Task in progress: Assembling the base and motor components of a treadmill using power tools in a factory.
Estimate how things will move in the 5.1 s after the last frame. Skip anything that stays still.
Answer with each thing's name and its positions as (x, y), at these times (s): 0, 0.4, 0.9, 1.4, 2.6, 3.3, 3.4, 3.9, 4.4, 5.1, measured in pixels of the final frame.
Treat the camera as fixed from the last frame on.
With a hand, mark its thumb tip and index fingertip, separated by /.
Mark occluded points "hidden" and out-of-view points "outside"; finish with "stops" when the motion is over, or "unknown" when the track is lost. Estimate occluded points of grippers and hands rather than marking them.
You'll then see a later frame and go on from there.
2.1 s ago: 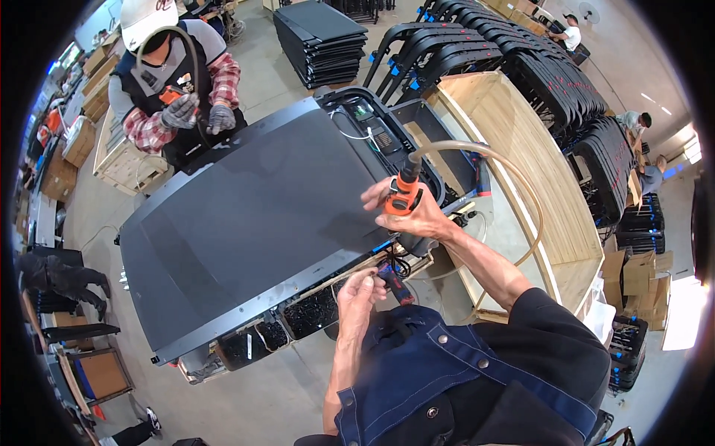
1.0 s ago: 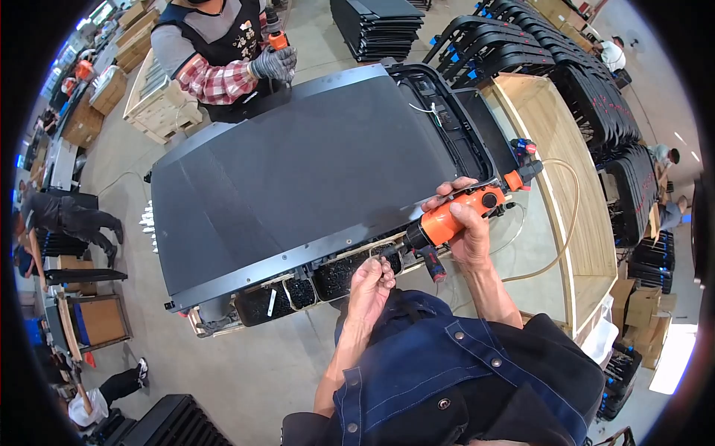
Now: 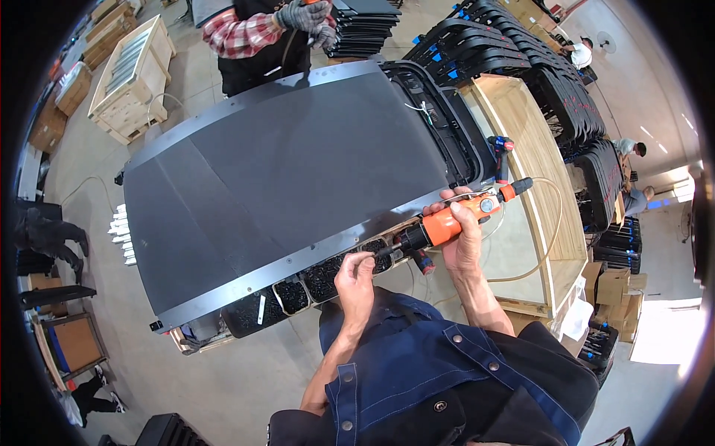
orange pneumatic screwdriver: (458, 219) (418, 226) (381, 221) (381, 216) (263, 293) (234, 311) (232, 306) (219, 295) (214, 295) (205, 295)
left hand: (370, 258)/(371, 257) (355, 239)/(366, 245) (364, 270)/(381, 275) (330, 279)/(339, 276) (260, 283)/(266, 283) (264, 280)/(272, 285) (264, 281)/(273, 287) (273, 315)/(281, 309) (247, 327)/(251, 316) (219, 342)/(223, 331)
right hand: (456, 207)/(458, 191) (391, 231)/(400, 202) (353, 246)/(348, 227) (360, 239)/(353, 212) (246, 303)/(240, 274) (226, 317)/(217, 299) (225, 314)/(214, 295) (217, 315)/(203, 302) (217, 320)/(197, 307) (198, 299)/(188, 269)

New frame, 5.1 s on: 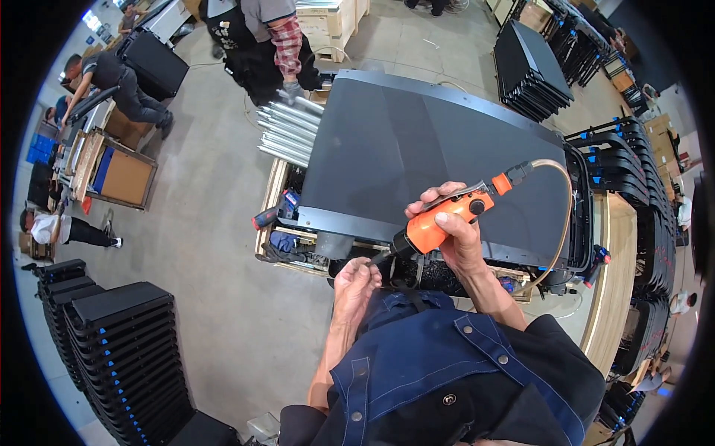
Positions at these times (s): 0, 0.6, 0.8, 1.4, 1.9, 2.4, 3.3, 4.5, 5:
orange pneumatic screwdriver: (447, 220) (326, 208) (307, 199) (294, 208) (377, 234) (540, 336) (560, 304) hidden hidden
left hand: (362, 266)/(368, 260) (320, 224)/(330, 229) (320, 222)/(326, 232) (333, 243)/(346, 256) (360, 269)/(374, 277) (427, 282)/(427, 285) (403, 318)/(401, 320) (605, 286)/(603, 282) (602, 299)/(599, 295)
right hand: (441, 218)/(441, 191) (307, 215)/(315, 187) (292, 210)/(291, 183) (282, 226)/(274, 209) (356, 245)/(362, 207) (542, 325)/(544, 331) (557, 299)/(560, 299) (576, 311)/(571, 311) (544, 309)/(537, 314)

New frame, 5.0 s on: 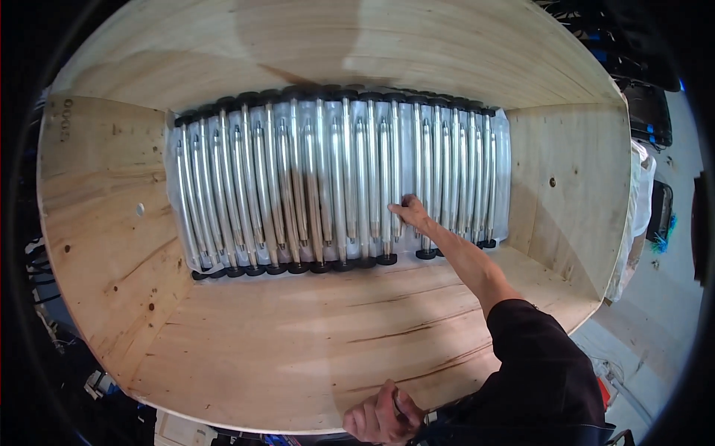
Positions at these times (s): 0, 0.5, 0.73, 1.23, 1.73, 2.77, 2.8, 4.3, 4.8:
steel roller with black pulley: (397, 178) (443, 154) (408, 352) outside outside outside outside outside outside
black rubber drive belt: hidden hidden hidden outside (220, 405) outside outside hidden hidden
left hand: (404, 388)/(386, 381) (406, 365)/(395, 364) outside outside outside outside outside outside outside
right hand: (386, 205)/(394, 204) (443, 211)/(450, 204) (478, 376)/(476, 355) outside (228, 375)/(222, 366) outside outside outside outside

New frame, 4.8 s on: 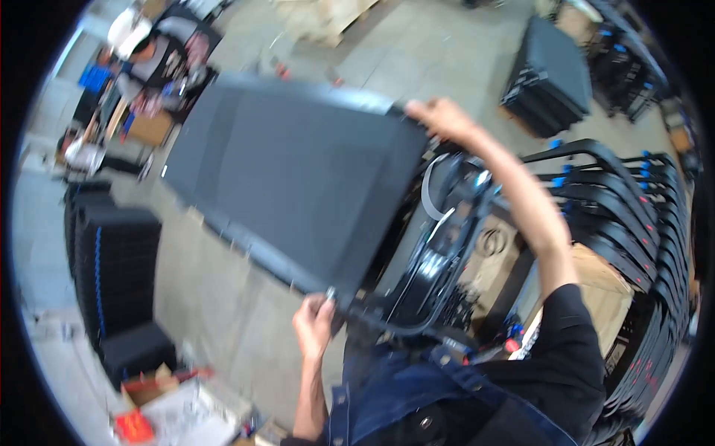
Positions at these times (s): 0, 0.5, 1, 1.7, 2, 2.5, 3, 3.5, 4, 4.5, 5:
blue cordless drill with long bit: (513, 337) (513, 337) (513, 337) (513, 337) (513, 337) (513, 337) (513, 337) (513, 337) (490, 371) (442, 376) (453, 367)
steel roller with black pulley: (374, 201) (412, 223) (418, 222) (408, 228) (414, 225) (418, 244) (414, 233) hidden hidden hidden hidden
left hand: (328, 303)/(326, 301) (364, 323)/(357, 322) (376, 313)/(365, 309) (361, 312)/(353, 309) (359, 313)/(353, 307) (366, 298)/(382, 299) (364, 289)/(375, 294) (364, 296)/(368, 290) (359, 298)/(364, 292) stops
right hand: (404, 106)/(421, 121) (455, 136)/(463, 154) (467, 131)/(469, 145) (436, 303)/(439, 301) (440, 307)/(444, 306) (409, 332)/(412, 329) (385, 318)/(389, 314) (440, 333)/(452, 329) (470, 364)/(484, 360) (416, 386)/(428, 368) (429, 378)/(437, 364)

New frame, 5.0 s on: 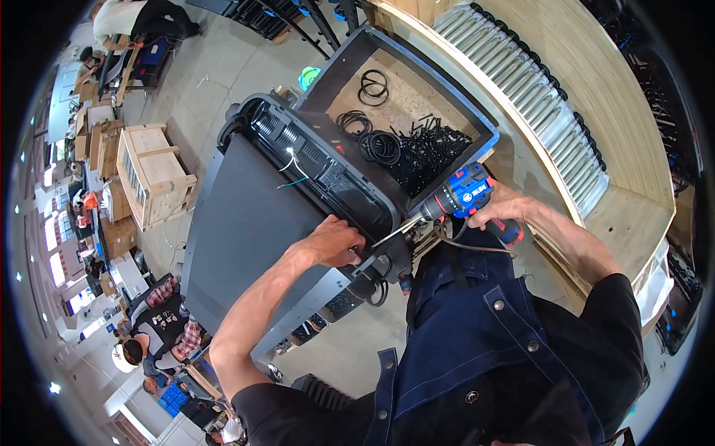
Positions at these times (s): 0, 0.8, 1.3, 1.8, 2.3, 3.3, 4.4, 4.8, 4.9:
black treadmill base: (257, 229) (257, 229) (257, 229) (257, 229) (257, 229) (250, 262) (261, 195) (320, 209) (324, 207)
blue cordless drill with long bit: (465, 194) (447, 181) (493, 148) (477, 104) (472, 114) stops
left hand: (354, 262)/(355, 253) (306, 237)/(293, 222) (294, 287)/(279, 282) (298, 280)/(282, 275) (308, 307)/(289, 294) (267, 341)/(253, 335) (127, 268)/(131, 262) (177, 228)/(184, 220) (177, 251)/(180, 243)
right hand: (472, 226)/(464, 207) (464, 215)/(452, 205) (482, 179)/(477, 153) (483, 135)/(492, 114) (368, 289)/(365, 279) (308, 304)/(311, 299) (311, 250)/(297, 253) (355, 253)/(347, 253) (360, 250)/(354, 250)

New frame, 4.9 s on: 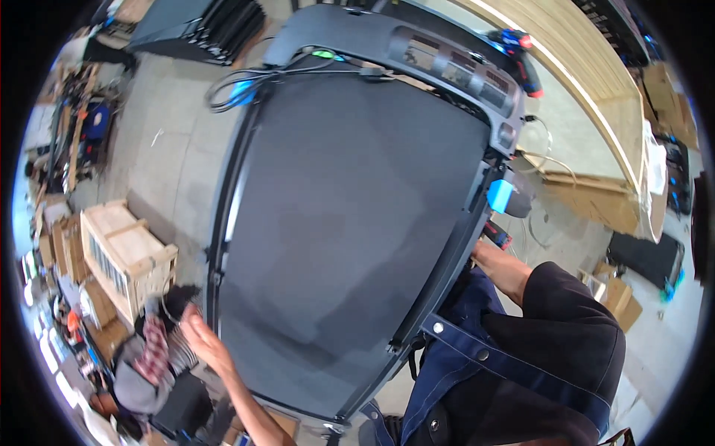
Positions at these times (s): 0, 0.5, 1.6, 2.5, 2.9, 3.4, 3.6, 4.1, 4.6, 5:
black treadmill base: (352, 217) (323, 209) (288, 224) stops
blue cordless drill with short bit: (494, 233) (494, 233) (466, 217) (519, 248) (520, 264) (533, 284) (540, 270) (537, 256) (559, 203) (558, 173)
black L-shaped bracket: hidden hidden (378, 238) (378, 238) (378, 238) (378, 238) (378, 238) (378, 238) (387, 226) (384, 225)
left hand: (195, 325)/(195, 315) (340, 390)/(330, 390) (456, 258)/(448, 257) (446, 259)/(443, 255) (454, 271)/(442, 263) (449, 312)/(436, 299) (452, 304)/(440, 291) (445, 296)/(428, 285) (399, 223)/(383, 230) (395, 232)/(380, 239)
right hand: (432, 230)/(422, 236) (420, 240)/(413, 230) (473, 229)/(469, 192) (525, 242)/(517, 233) (526, 247)/(512, 244) (529, 270)/(514, 265) (532, 263)/(518, 256) (526, 260)/(507, 243) (530, 225)/(512, 205) (531, 205)/(512, 184)

